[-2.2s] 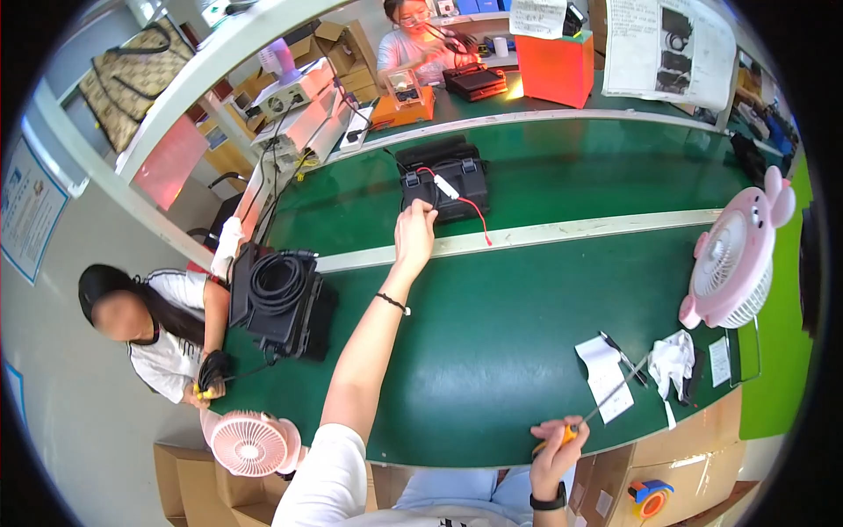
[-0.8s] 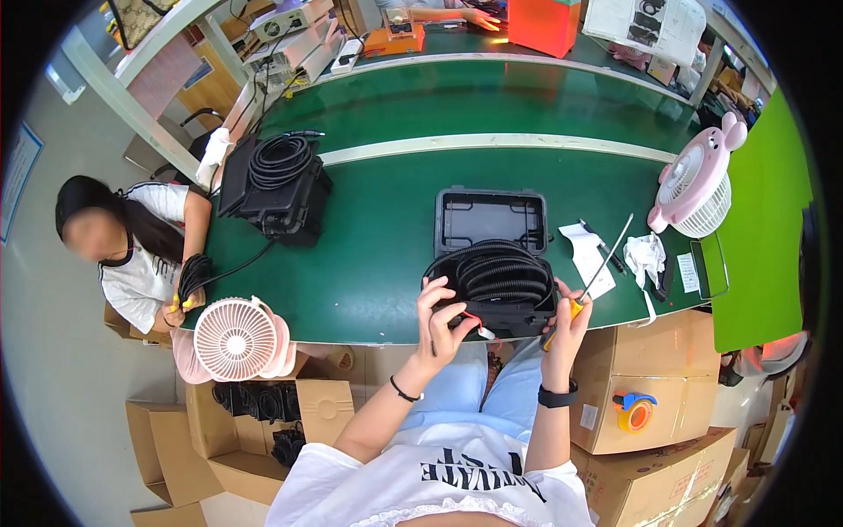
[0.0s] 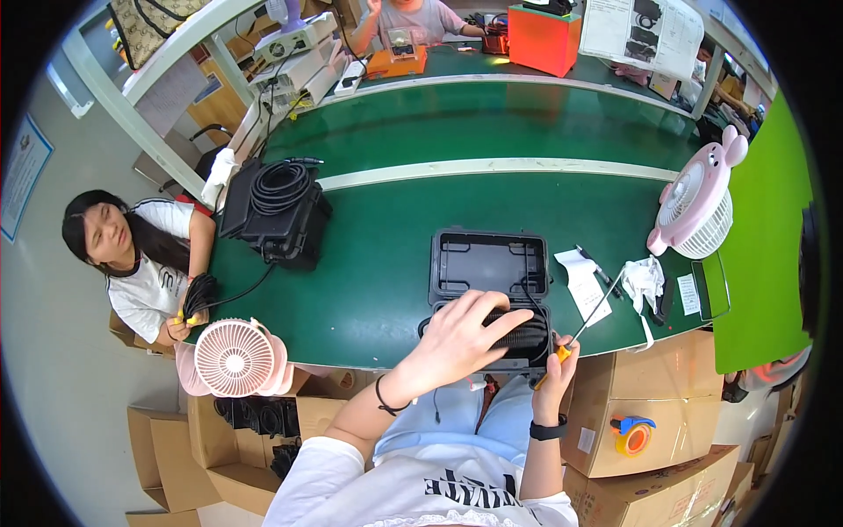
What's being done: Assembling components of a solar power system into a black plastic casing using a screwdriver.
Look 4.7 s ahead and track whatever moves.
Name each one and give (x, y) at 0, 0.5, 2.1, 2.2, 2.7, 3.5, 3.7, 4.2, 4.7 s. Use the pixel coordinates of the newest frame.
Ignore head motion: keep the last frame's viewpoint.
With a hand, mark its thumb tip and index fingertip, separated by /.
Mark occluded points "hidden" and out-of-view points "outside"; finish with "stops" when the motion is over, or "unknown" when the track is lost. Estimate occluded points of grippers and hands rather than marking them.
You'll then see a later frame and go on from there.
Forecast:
yellow-handled screwdriver: (570, 344) (568, 340) (563, 334) (561, 333) (689, 488) outside outside outside (645, 498)
coiled black cable: (507, 331) (349, 277) stops
left hand: (501, 348)/(527, 311) (343, 304)/(305, 281) (447, 329)/(464, 319) (471, 336)/(481, 321) (492, 358)/(482, 315) (491, 360)/(473, 337) stops
right hand: (550, 352)/(561, 339) (547, 350)/(557, 339) (546, 344)/(555, 331) (545, 343)/(556, 331) (728, 481)/(714, 488) unknown

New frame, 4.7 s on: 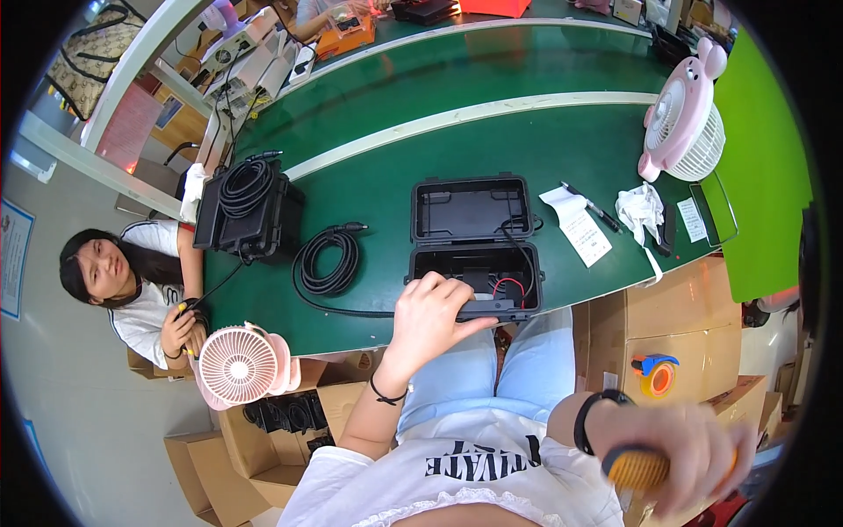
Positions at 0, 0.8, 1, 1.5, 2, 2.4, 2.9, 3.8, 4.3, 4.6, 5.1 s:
yellow-handled screwdriver: (665, 468) (558, 210) (573, 211) (571, 212) (603, 243) (601, 241) (593, 230) (589, 229) (570, 233) stops
black plastic case with solar panel: (474, 245) (473, 268) (475, 275) (476, 263) (481, 266) (475, 255) (474, 255) (471, 257) (464, 252) stops
left hand: (492, 319)/(465, 301) (486, 338)/(475, 325) (481, 338)/(476, 328) (490, 338)/(477, 320) (485, 348)/(476, 323) (494, 318)/(476, 284) (522, 315)/(542, 287) (472, 327)/(469, 327) (447, 303)/(413, 292) (444, 300)/(418, 286) (439, 288)/(420, 276)
right hand: (710, 494)/(726, 477) (535, 222)/(548, 212) (541, 231)/(560, 213) (538, 224)/(555, 217) (551, 245)/(582, 243) (543, 253)/(575, 245) (540, 242)/(570, 235) (541, 248)/(569, 239) (530, 250)/(555, 244) (528, 245)/(553, 241) (533, 242)/(557, 241)

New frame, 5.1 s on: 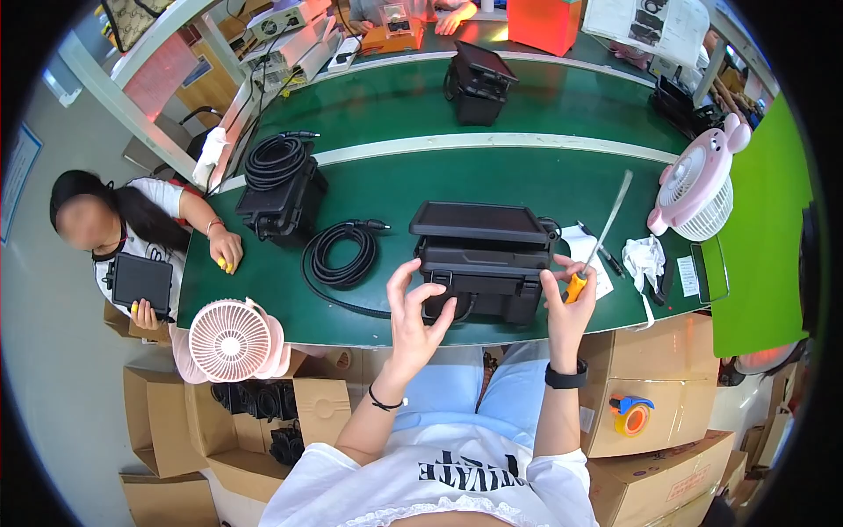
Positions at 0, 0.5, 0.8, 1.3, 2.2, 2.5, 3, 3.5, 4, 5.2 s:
yellow-handled screwdriver: (585, 269) (583, 286) (577, 289) (547, 309) (537, 234) (533, 233) (528, 235) (565, 295) (523, 308) (499, 305)
black plastic case with solar panel: (481, 265) (482, 264) (481, 263) (478, 263) (484, 221) (483, 218) (478, 219) (481, 224) (484, 218) (479, 214)
left hand: (451, 300)/(438, 284) (451, 298)/(437, 279) (451, 297)/(438, 277) (452, 302)/(444, 281) (453, 257)/(455, 210) (455, 255)/(454, 213) (457, 259)/(452, 220) (498, 223)/(495, 186) (480, 187)/(479, 186) (464, 185)/(469, 188)
right hand: (546, 272)/(568, 275) (548, 295)/(565, 292) (532, 295)/(558, 292) (514, 330)/(547, 314) (520, 260)/(545, 239) (521, 258)/(538, 226) (521, 254)/(538, 235) (558, 310)/(573, 291) (529, 333)/(531, 312) (504, 344)/(506, 311)

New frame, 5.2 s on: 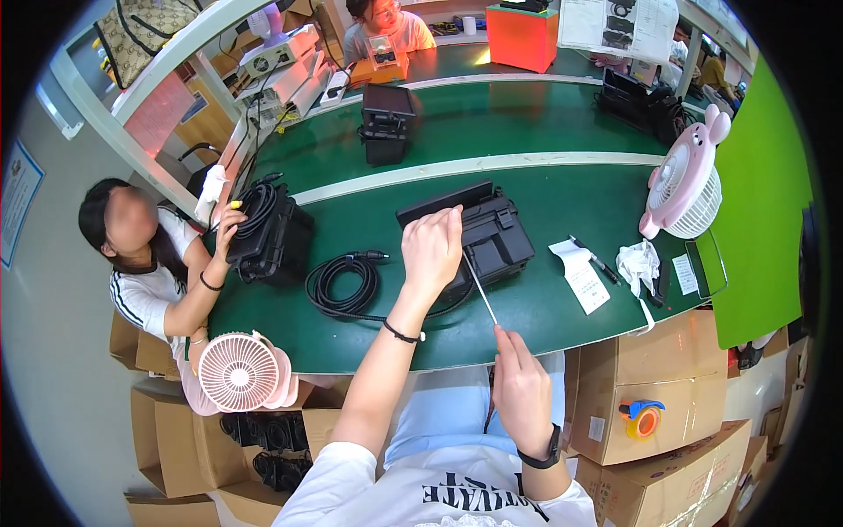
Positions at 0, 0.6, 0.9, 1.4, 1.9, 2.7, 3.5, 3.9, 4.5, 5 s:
yellow-handled screwdriver: (495, 324) (485, 337) (477, 341) (484, 334) (478, 338) (553, 299) (543, 295) (549, 295) (536, 266) (538, 272)
black plastic case with solar panel: (470, 238) (468, 240) (460, 240) (461, 237) (459, 238) (453, 264) (413, 228) (383, 235) (431, 313) (350, 217)
left hand: (453, 212)/(459, 214) (445, 215)/(457, 214) (427, 216)/(444, 213) (431, 220)/(443, 214) (427, 223)/(441, 216) (472, 316)/(456, 248) (411, 275)/(392, 215) (385, 300)/(358, 239) (419, 371)/(410, 354) (368, 274)/(349, 232)
right hand: (504, 362)/(503, 330) (493, 362)/(494, 331) (480, 363)/(481, 330) (488, 366)/(488, 335) (482, 368)/(483, 331) (546, 313)/(557, 284) (538, 309)/(547, 278) (537, 307)/(548, 279) (507, 273)/(526, 264) (522, 275)/(527, 269)

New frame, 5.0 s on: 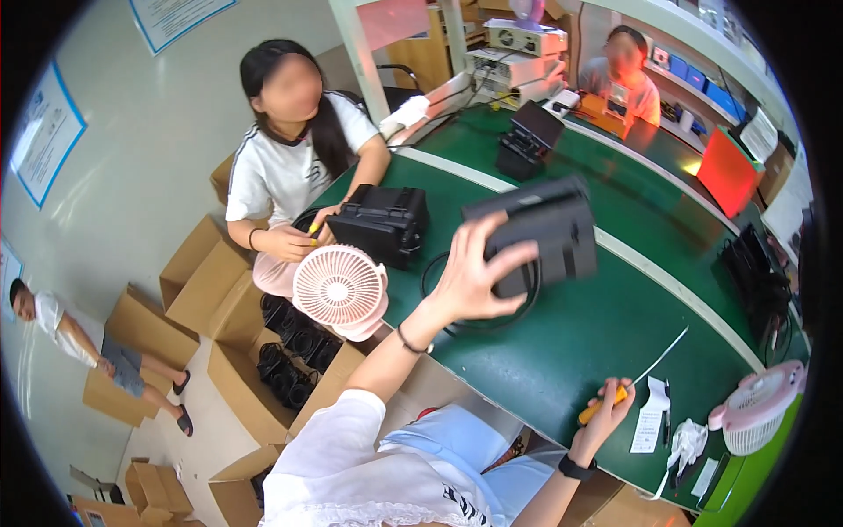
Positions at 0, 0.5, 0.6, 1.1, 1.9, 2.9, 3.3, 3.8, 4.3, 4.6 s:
yellow-handled screwdriver: (627, 387) (616, 403) (613, 404) (606, 395) (606, 450) (599, 466) (610, 444) (621, 431) (618, 443) (613, 449)
black plastic case with solar panel: (537, 237) (471, 200) stops
black plastic case with solar panel: (529, 140) (529, 140) (531, 129) (551, 161) (580, 373) (575, 413) (590, 378) (596, 359) (588, 367) (586, 371)
coiled black cable: hidden hidden hidden hidden hidden (581, 404) (582, 393) (585, 381) (589, 394) (538, 316)
left hand: (514, 292)/(531, 250) (512, 176)/(510, 148) (527, 154)/(516, 133) (581, 173)/(584, 166) (577, 350)/(595, 330) (579, 381)/(608, 349) (576, 357)/(583, 319) (595, 307)/(596, 275) (566, 400)/(597, 373) (513, 296)/(510, 260)
right hand: (615, 381)/(620, 378) (599, 399)/(610, 392) (596, 399)/(606, 393) (589, 395)/(599, 388) (594, 448)/(603, 440) (563, 460)/(597, 455) (580, 447)/(603, 440) (602, 432)/(617, 424) (593, 448)/(614, 434) (588, 454)/(610, 440)

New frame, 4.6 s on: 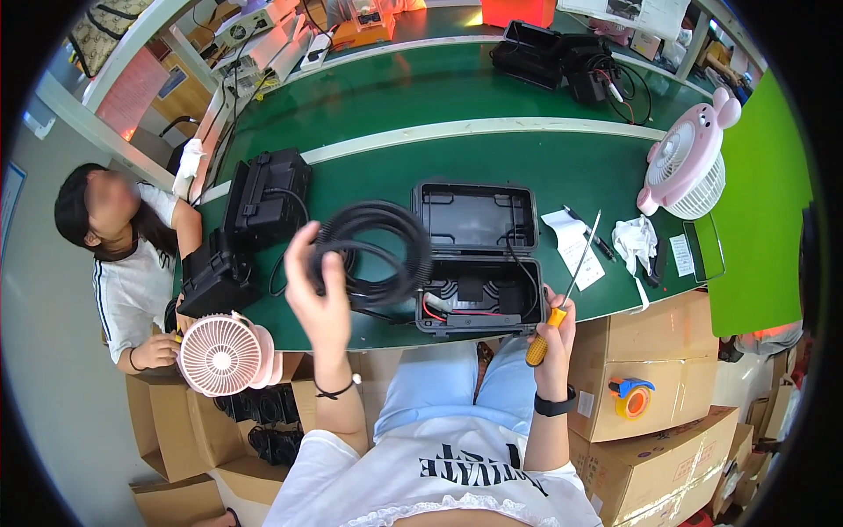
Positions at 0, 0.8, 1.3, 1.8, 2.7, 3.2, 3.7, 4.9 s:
yellow-handled screwdriver: (562, 304) (560, 307) (563, 308) (566, 309) (586, 236) (564, 247) (558, 244) (554, 246)
black plastic case with solar panel: (477, 258) (478, 256) (481, 256) (483, 257) (490, 275) (467, 252) stops
coiled black cable: (373, 253) (335, 268) stops
left hand: (336, 254)/(311, 226) (445, 327)/(436, 291) (442, 332)/(426, 284) (480, 333)/(467, 283) (510, 358)/(525, 349) (502, 311)/(515, 295) (436, 294)/(407, 257) (436, 289)/(420, 249)
right hand: (542, 325)/(552, 299) (541, 327)/(552, 301) (543, 326)/(553, 303) (542, 327)/(555, 306) (553, 244)/(575, 236) (536, 250)/(552, 249) (524, 249)/(545, 249) (521, 254)/(545, 253)

